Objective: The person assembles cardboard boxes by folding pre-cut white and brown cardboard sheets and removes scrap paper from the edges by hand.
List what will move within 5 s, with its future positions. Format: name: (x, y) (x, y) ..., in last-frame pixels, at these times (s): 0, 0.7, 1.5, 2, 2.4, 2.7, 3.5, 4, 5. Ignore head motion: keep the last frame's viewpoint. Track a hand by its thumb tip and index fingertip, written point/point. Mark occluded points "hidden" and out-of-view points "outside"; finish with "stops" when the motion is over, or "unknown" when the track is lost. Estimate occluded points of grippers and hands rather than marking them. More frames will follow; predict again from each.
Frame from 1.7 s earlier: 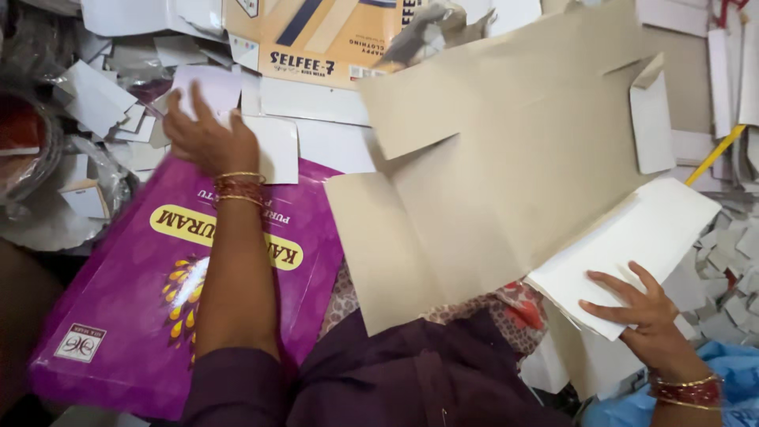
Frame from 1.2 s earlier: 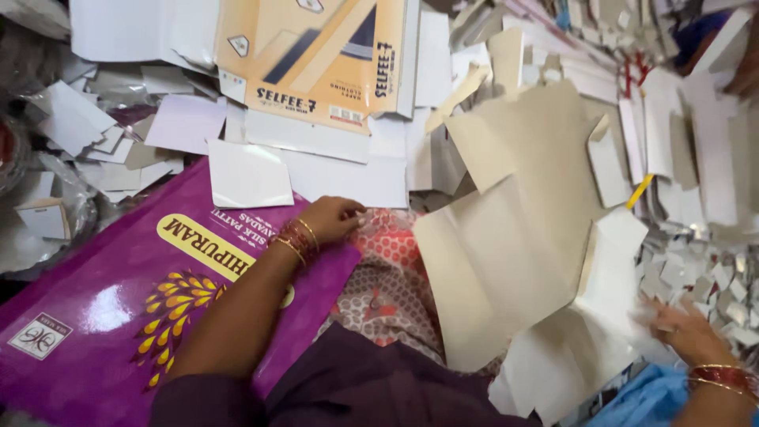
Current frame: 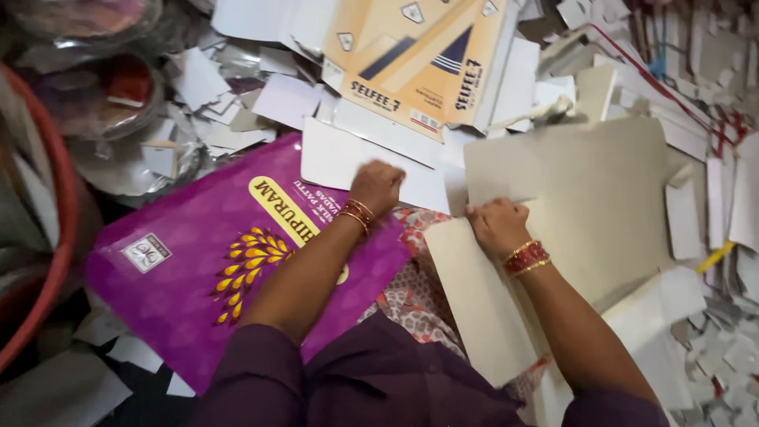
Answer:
large brown and white cardboard box blank: (563, 225) (587, 240) (599, 243) (580, 229) (575, 225) (579, 231) (590, 246) (588, 269) (671, 268)
glossy white square cardboard piece: (338, 157) (365, 153) (229, 67) stops
brown torn cardboard piece: hidden hidden hidden hidden (408, 212) (411, 209) (357, 184) (394, 202) (394, 202)
left hand: (397, 179)/(397, 177) (345, 137)/(316, 120) (292, 112)/(237, 101) (423, 189)/(428, 183) (408, 195)/(411, 177) (410, 197)/(418, 173) (352, 143)/(346, 145) (451, 268)/(447, 267) (536, 283)/(580, 254)
right hand: (474, 208)/(473, 206) (490, 338)/(504, 339) (497, 229)/(523, 191) (479, 232)/(480, 209) (468, 236)/(460, 214) (456, 207)/(460, 171) (506, 178)/(521, 178) (557, 242)/(553, 221) (524, 297)/(524, 284)

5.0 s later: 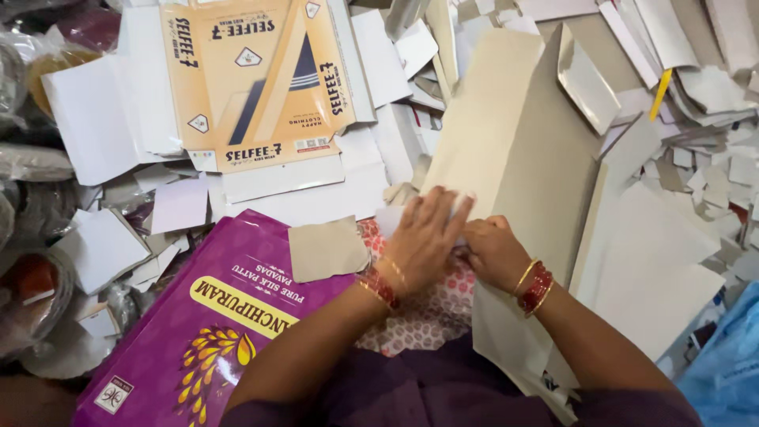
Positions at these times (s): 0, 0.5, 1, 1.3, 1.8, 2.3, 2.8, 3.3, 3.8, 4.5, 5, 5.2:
large brown and white cardboard box blank: (522, 166) (526, 173) (529, 199) (536, 209) (534, 208) (533, 201) (509, 204) (504, 204) (507, 201) (521, 263) (511, 217) (483, 199)
brown square cardboard flap: hidden hidden hidden hidden hidden hidden hidden hidden (417, 299) (367, 292) (283, 273) (312, 278)
left hand: (452, 244)/(463, 198) (449, 235)/(445, 229) (447, 229)/(438, 225) (448, 230)/(442, 225) (443, 230)/(437, 227) (444, 230)/(433, 231) (415, 335)/(423, 317) (406, 257)/(394, 255) (405, 256)/(405, 256) (351, 245)/(351, 251) (256, 231)/(254, 233) (291, 240)/(281, 242)
right hand: (468, 252)/(460, 242) (465, 255)/(458, 249) (464, 247)/(456, 235) (458, 243)/(456, 239) (460, 240)/(456, 239) (457, 244)/(454, 242) (460, 284)/(453, 269) (430, 261)/(407, 233) (414, 252)/(409, 247) (458, 230)/(460, 225) (425, 256)/(419, 223) (420, 257)/(416, 233)

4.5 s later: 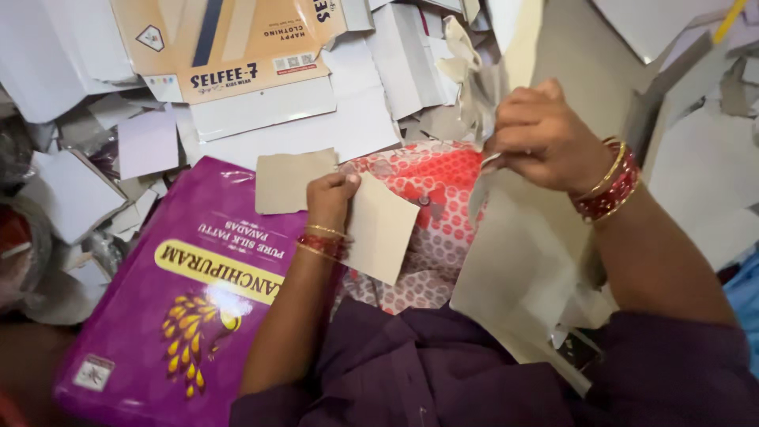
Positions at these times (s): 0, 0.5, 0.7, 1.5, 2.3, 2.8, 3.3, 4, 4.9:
large brown and white cardboard box blank: (563, 213) (557, 151) (522, 127) (535, 122) (590, 137) (626, 84) (437, 159) (405, 182) (386, 109)
brown torn cardboard piece: (292, 180) (292, 180) (342, 185) (116, 219) (39, 265) stops
brown square cardboard flap: (379, 228) (276, 214) (300, 227) (108, 256) (39, 265) stops
left hand: (362, 177)/(362, 184) (256, 160)/(255, 162) (296, 169)/(286, 171) (69, 232)/(52, 232) (426, 148)/(419, 118) (387, 143)/(388, 127) (142, 98)/(180, 97) (183, 142)/(168, 127) (213, 262)/(225, 246)
right hand: (489, 170)/(492, 164) (445, 194)/(441, 155) (440, 195)/(436, 166) (458, 181)/(456, 157) (486, 223)/(507, 173) (566, 174)/(554, 150) (506, 277)/(459, 267) (620, 173)/(649, 135) (606, 1)/outside

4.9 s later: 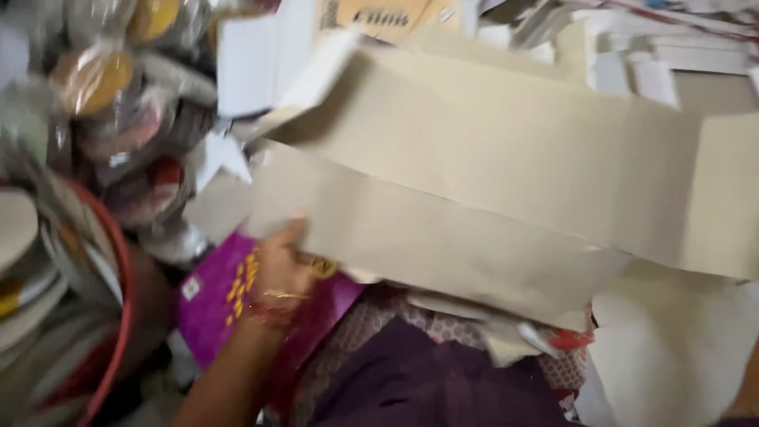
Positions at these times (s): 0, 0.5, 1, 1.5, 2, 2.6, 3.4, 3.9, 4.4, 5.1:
large brown and white cardboard box blank: (486, 166) (500, 201) (520, 187) (542, 161) (532, 179) (522, 197) (523, 204) (525, 230) (506, 240) (506, 215)
small white cardboard flap: hidden hidden hidden hidden (421, 244) (423, 231) (225, 174) (249, 137) stops
left hand: (300, 216)/(311, 209) (366, 256)/(373, 253) (418, 280)/(418, 233) (460, 214)/(459, 212) (450, 203)/(449, 203) (439, 178)/(438, 176) (315, 156)/(312, 135) (411, 200)/(405, 189) (325, 195)/(319, 187) (392, 156)/(392, 103)
right hand: (687, 170)/(705, 159) (469, 300)/(438, 261) (539, 300)/(518, 280) (490, 218)/(471, 182) (464, 222)/(459, 220) (527, 302)/(500, 269) (574, 342)/(532, 305) outside/(556, 393) (510, 145)/(495, 136) (571, 104)/(576, 96)

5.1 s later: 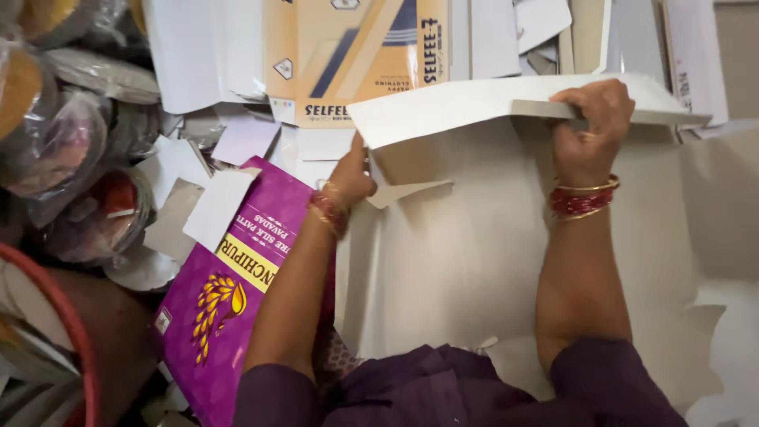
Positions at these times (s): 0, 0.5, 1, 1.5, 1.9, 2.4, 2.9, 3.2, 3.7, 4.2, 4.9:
large brown and white cardboard box blank: (498, 237) (503, 241) (502, 238) (521, 236) (530, 231) (544, 240) (547, 241) (553, 232) (577, 231) (576, 204) (571, 181)
folded white cardboard flap: hidden hidden hidden hidden hidden (381, 180) (401, 189) (380, 182) (375, 167) (381, 149) (289, 200)
left hand: (368, 181)/(358, 122) (381, 161)/(363, 134) (378, 189)/(379, 169) (404, 178)/(408, 170) (407, 151)/(408, 148) (409, 145)/(408, 140) (415, 150)/(419, 154) (407, 143)/(407, 150) (404, 125)/(408, 122) (385, 113)/(385, 114) (301, 156)/(292, 146)
right hand: (553, 111)/(557, 104) (469, 169)/(481, 169) (449, 148)/(455, 131) (437, 170)/(432, 171) (435, 146)/(425, 141) (429, 146)/(427, 147) (430, 155)/(436, 159) (420, 150)/(427, 156) (461, 130)/(466, 134) (475, 138)/(475, 145) (466, 130)/(472, 93)

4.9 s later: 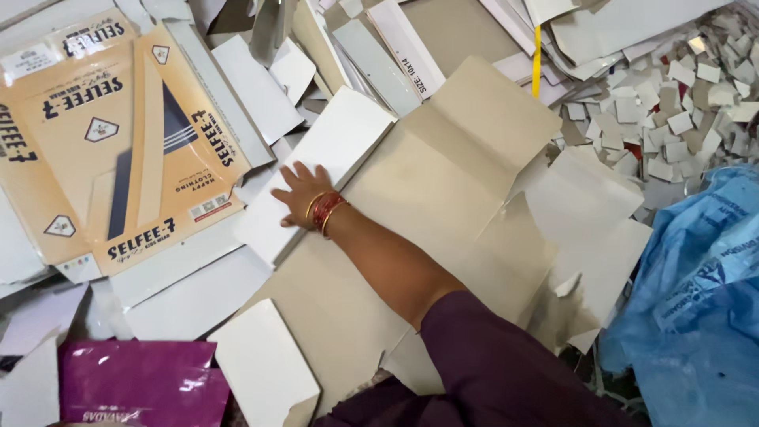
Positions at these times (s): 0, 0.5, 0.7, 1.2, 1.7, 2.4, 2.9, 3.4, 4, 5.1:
large brown and white cardboard box blank: (391, 225) (394, 242) (364, 266) (344, 277) (311, 269) (398, 105) (261, 183) (225, 227) (229, 242) (180, 229)
folded white cardboard flap: (144, 372) outside stops
left hand: (107, 344)/(91, 337) (233, 291)/(199, 271) (260, 309)/(234, 296) (240, 330)/(231, 308) (195, 299)/(200, 294) (212, 300)/(196, 267) (207, 327)/(196, 334) (185, 324)/(174, 322) (173, 337)/(166, 333) (117, 355)/(96, 362)
right hand: (284, 226)/(272, 192) (305, 222)/(298, 207) (317, 230)/(309, 215) (388, 404)/(334, 366) (380, 290)/(338, 277) (385, 20)/outside (370, 37)/(333, 51) (404, 186)/(403, 162) (446, 219)/(448, 187) (348, 186)/(350, 152)

